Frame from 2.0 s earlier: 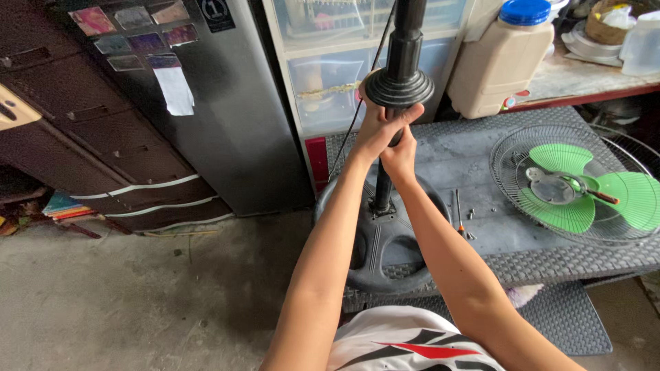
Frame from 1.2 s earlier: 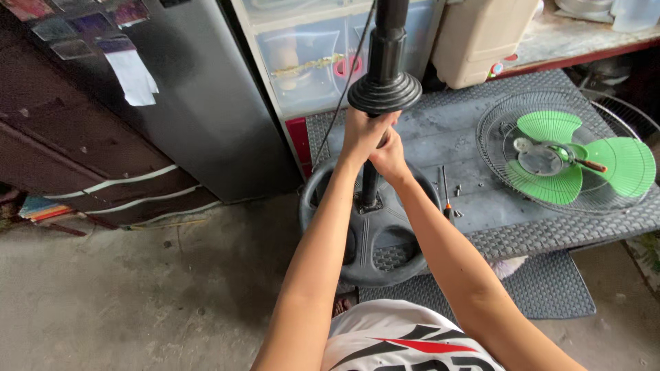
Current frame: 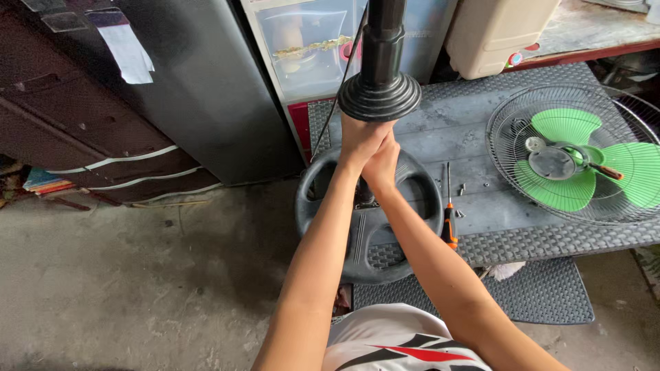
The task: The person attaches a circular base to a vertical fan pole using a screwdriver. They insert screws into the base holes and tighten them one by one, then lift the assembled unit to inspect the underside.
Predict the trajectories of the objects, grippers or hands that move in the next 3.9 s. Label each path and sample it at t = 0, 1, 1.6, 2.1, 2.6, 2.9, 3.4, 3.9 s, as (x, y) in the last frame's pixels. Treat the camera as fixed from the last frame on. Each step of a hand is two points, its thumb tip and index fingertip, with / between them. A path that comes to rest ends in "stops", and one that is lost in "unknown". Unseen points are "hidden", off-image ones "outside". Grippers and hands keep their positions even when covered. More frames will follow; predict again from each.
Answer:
black fan pole: (375, 113) (364, 105) (369, 91) (345, 106) (372, 116) (370, 98) (381, 120) (373, 122)
ribbed black cone collar: (378, 97) (360, 159) (369, 142) (346, 95) (370, 97) (370, 97) (386, 90) (376, 84)
left hand: (398, 109)/(392, 96) (373, 169)/(367, 160) (383, 158)/(379, 146) (374, 117)/(363, 87) (385, 167)/(359, 140) (378, 167)/(344, 142) (382, 181)/(353, 168) (400, 199)/(367, 200)
right hand: (358, 137)/(374, 123) (363, 223)/(376, 186) (360, 149)/(388, 106) (346, 127)/(390, 36) (375, 170)/(423, 104) (375, 177)/(403, 115) (418, 203)/(417, 194) (453, 206)/(457, 205)

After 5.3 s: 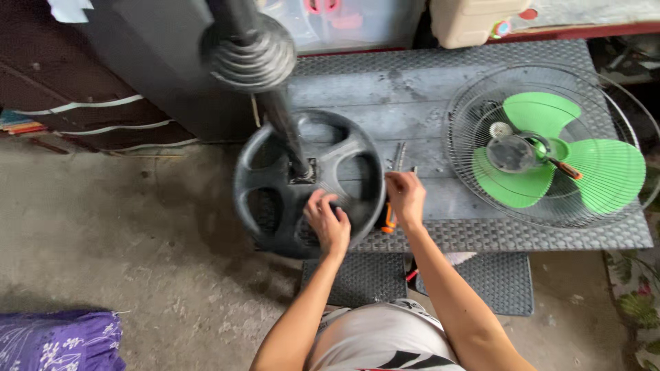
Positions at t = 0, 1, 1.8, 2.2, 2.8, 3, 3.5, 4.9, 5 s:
orange and black screwdriver: (393, 192) (393, 192) (388, 191) (394, 194) (422, 181) (415, 182) (384, 165) (311, 173) (310, 173)
small metal screw: (389, 177) (319, 183) hidden hidden hidden hidden hidden (311, 186) (311, 187)
left hand: (340, 209)/(333, 196) (310, 176)/(299, 156) (310, 180)/(307, 182) (313, 183)/(309, 184) (309, 182)/(307, 182) (309, 183)/(306, 181) (307, 179)/(308, 182) (313, 190)/(312, 183) (313, 190)/(313, 182)
right hand: (389, 181)/(389, 174) (322, 190)/(327, 174) (384, 207)/(391, 202) (391, 212)/(406, 198) (418, 201)/(432, 190) (413, 204)/(426, 190) (390, 184)/(399, 165) (339, 173)/(353, 152) (338, 172)/(351, 152)

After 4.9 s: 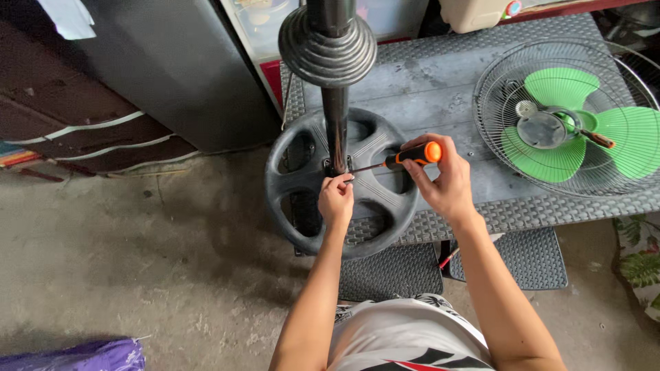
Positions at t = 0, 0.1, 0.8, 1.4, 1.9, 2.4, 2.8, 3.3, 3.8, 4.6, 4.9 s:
orange and black screwdriver: (392, 162) (390, 162) (388, 163) (378, 169) (366, 154) (360, 147) (345, 146) (344, 151) (354, 144) (353, 154) (359, 142)
left hand: (351, 186)/(349, 178) (350, 185)/(350, 178) (352, 184)/(349, 178) (352, 181)/(349, 179) (354, 183)/(350, 180) (353, 180)/(348, 174) (355, 168)/(350, 168) (355, 172)/(350, 172) (357, 165)/(347, 166) (358, 164)/(357, 161) (363, 163)/(355, 160)
right hand: (404, 162)/(419, 139) (402, 160)/(416, 139) (397, 160)/(414, 140) (377, 173)/(394, 149) (356, 164)/(379, 140) (344, 144)/(368, 132) (344, 147)/(360, 109) (347, 156)/(343, 132) (340, 146)/(356, 131) (348, 160)/(340, 131) (346, 142)/(365, 129)

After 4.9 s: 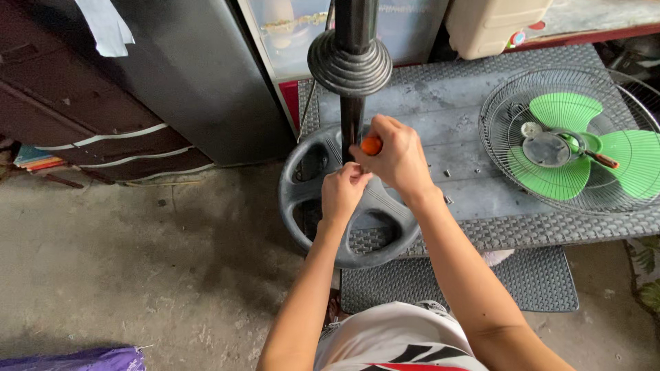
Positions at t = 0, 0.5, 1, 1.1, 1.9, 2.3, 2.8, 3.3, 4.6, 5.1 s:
orange and black screwdriver: (368, 151) (366, 157) (358, 160) (358, 159) (357, 165) (359, 159) (369, 160) (359, 159) (359, 160) (362, 166)
left hand: (370, 175)/(362, 172) (367, 179)/(362, 175) (363, 179)/(361, 178) (364, 178)/(358, 178) (361, 179)/(359, 181) (362, 180)/(359, 179) (365, 178)/(361, 179) (360, 179)/(360, 179) (358, 182)/(358, 186) (366, 183)/(363, 185)
right hand: (354, 153)/(373, 141) (359, 166)/(365, 145) (354, 169)/(358, 149) (352, 166)/(364, 148) (361, 169)/(350, 140) (354, 166)/(365, 140) (355, 159)/(375, 139) (352, 166)/(368, 143) (351, 161)/(369, 143) (357, 176)/(361, 156)

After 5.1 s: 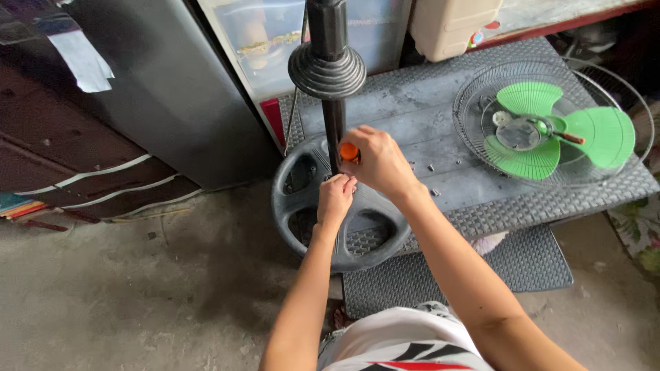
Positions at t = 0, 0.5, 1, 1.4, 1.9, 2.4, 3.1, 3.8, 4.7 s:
black fan pole: (332, 107) (332, 107) (332, 107) (332, 107) (332, 107) (332, 107) (335, 100) (331, 99) (336, 91)
round black fan base: (341, 202) (341, 202) (341, 202) (341, 202) (341, 202) (341, 202) (347, 193) (343, 194) (347, 189)
ribbed black cone collar: (327, 70) (327, 70) (327, 70) (327, 70) (327, 70) (327, 70) (330, 57) (328, 59) (333, 57)
orange and black screwdriver: (349, 158) (354, 154) (353, 149) (406, 153) (422, 189) (416, 189) (424, 187) stops
left hand: (356, 177)/(353, 180) (355, 177)/(354, 177) (358, 172)/(357, 173) (348, 187)/(344, 180) (357, 201)/(346, 190) (350, 199)/(345, 191) (351, 139)/(334, 141) (346, 146)/(341, 136) (354, 121)/(346, 121)
right hand: (345, 167)/(346, 147) (350, 166)/(353, 132) (344, 153)/(364, 139) (435, 137)/(451, 140) (431, 207)/(441, 210) (416, 215)/(429, 205) (369, 214)/(383, 200) (342, 223)/(365, 216) (353, 255)/(358, 214)

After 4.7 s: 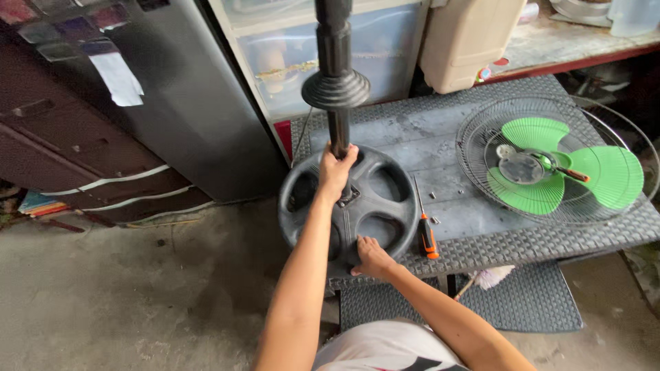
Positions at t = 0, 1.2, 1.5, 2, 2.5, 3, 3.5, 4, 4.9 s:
orange and black screwdriver: (424, 218) (424, 218) (424, 218) (424, 218) (424, 218) (424, 218) (424, 218) (424, 207) (396, 182)
small metal screw: (435, 220) (435, 220) (441, 215) (405, 200) (358, 191) (351, 194) stops
left hand: (358, 145)/(351, 144) (394, 255)/(388, 230) (387, 260)/(387, 238) (378, 248)/(366, 226) (362, 230)/(352, 196) (353, 225)/(353, 205) (351, 228)/(352, 208) (375, 237)/(379, 219) (389, 217)/(375, 202)
right hand: (352, 275)/(360, 233) (443, 230)/(448, 224) (439, 222)/(440, 216) (402, 202)/(404, 195) (359, 193)/(361, 188) (354, 194)/(357, 191) (353, 196)/(356, 192) (412, 227)/(427, 210) (406, 182)/(413, 166)

